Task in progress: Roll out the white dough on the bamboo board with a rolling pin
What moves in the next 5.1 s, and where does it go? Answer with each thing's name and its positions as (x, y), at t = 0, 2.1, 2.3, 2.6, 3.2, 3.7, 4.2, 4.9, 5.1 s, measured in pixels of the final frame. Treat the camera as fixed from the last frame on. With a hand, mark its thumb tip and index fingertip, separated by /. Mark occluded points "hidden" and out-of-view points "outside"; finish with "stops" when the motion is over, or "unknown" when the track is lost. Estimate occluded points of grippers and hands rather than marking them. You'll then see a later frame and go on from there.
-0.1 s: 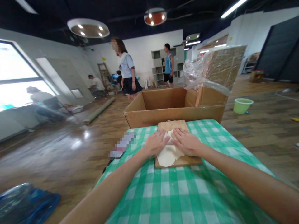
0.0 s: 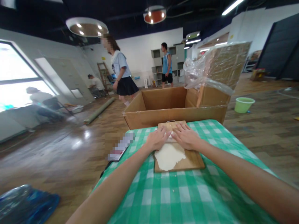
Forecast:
pale wooden rolling pin: (171, 139) (171, 128) (170, 129) (172, 133) (175, 145) (173, 150) (177, 120) (176, 127) (176, 128)
flat sheet of white dough: (170, 152) (170, 152) (170, 152) (170, 152) (170, 152) (170, 152) (170, 152) (172, 164) (173, 169)
left hand: (167, 136)/(169, 132) (168, 119)/(167, 121) (168, 122)/(168, 123) (169, 130)/(170, 128) (178, 155)/(169, 139) (163, 164)/(167, 159) (164, 143)/(161, 138) (175, 154)/(163, 148) (176, 157)/(163, 153)
right hand: (172, 137)/(172, 130) (173, 120)/(176, 120) unknown

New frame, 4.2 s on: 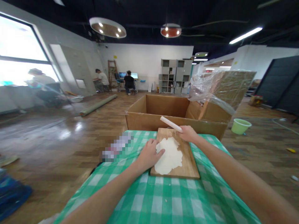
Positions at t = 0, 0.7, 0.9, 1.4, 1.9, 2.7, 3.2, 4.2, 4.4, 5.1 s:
pale wooden rolling pin: (178, 128) (176, 135) (176, 136) (177, 136) (197, 128) (183, 141) (182, 140) (178, 150) (178, 151) (178, 146)
flat sheet of white dough: (168, 155) (168, 172) (169, 177) (167, 185) (182, 149) (177, 178) (174, 170) (174, 171) (174, 171) (168, 165)
left hand: (162, 149)/(160, 143) (172, 162)/(161, 154) (173, 166)/(160, 159) (170, 171)/(166, 157) (171, 161)/(178, 162) (181, 181)/(178, 156) (194, 210)/(196, 179) outside/(204, 195) outside/(203, 201) (171, 195)/(186, 200)
right hand: (179, 132)/(179, 132) (175, 140)/(178, 141) (176, 142)/(179, 142) (177, 142)/(179, 144) (192, 134)/(192, 137) (183, 146)/(186, 150) (183, 147)/(186, 150) (179, 158)/(178, 157) (179, 159)/(179, 158) (179, 153)/(176, 149)

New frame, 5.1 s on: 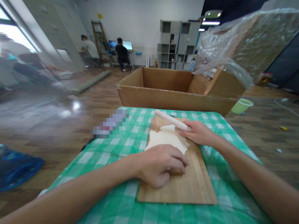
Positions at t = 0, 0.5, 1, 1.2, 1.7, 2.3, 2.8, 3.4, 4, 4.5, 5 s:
pale wooden rolling pin: (178, 124) (181, 122) (181, 121) (184, 116) (186, 116) (180, 133) (175, 129) (175, 126) (174, 127) (176, 135) (177, 136)
flat sheet of white dough: (167, 144) (166, 146) (166, 146) (169, 144) (176, 144) stops
left hand: (170, 174)/(187, 179) (161, 131)/(153, 126) (160, 132)/(155, 134) (163, 128)/(161, 130) (151, 110)/(153, 110) (178, 137)/(176, 130) (177, 129)/(175, 122) (170, 116)/(166, 117) (169, 119)/(167, 116) (168, 128)/(171, 122) (150, 123)/(154, 122)
right hand: (179, 131)/(176, 127) (181, 130)/(177, 125) (181, 129)/(179, 127) (182, 123)/(184, 126) (189, 113)/(190, 129) (178, 129)/(179, 130) (176, 125)/(175, 124) (174, 115)/(175, 117) (173, 116)/(173, 115) (172, 129)/(174, 126) (173, 139)/(175, 134)

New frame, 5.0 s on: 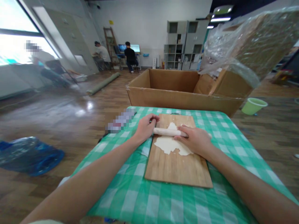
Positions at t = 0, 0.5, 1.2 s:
pale wooden rolling pin: (180, 133) (207, 123) (208, 137)
left hand: (155, 121)/(159, 120) (174, 141)/(179, 139) (172, 140)/(177, 137)
right hand: (176, 136)/(178, 132) (206, 125)/(211, 129) (197, 125)/(199, 126)

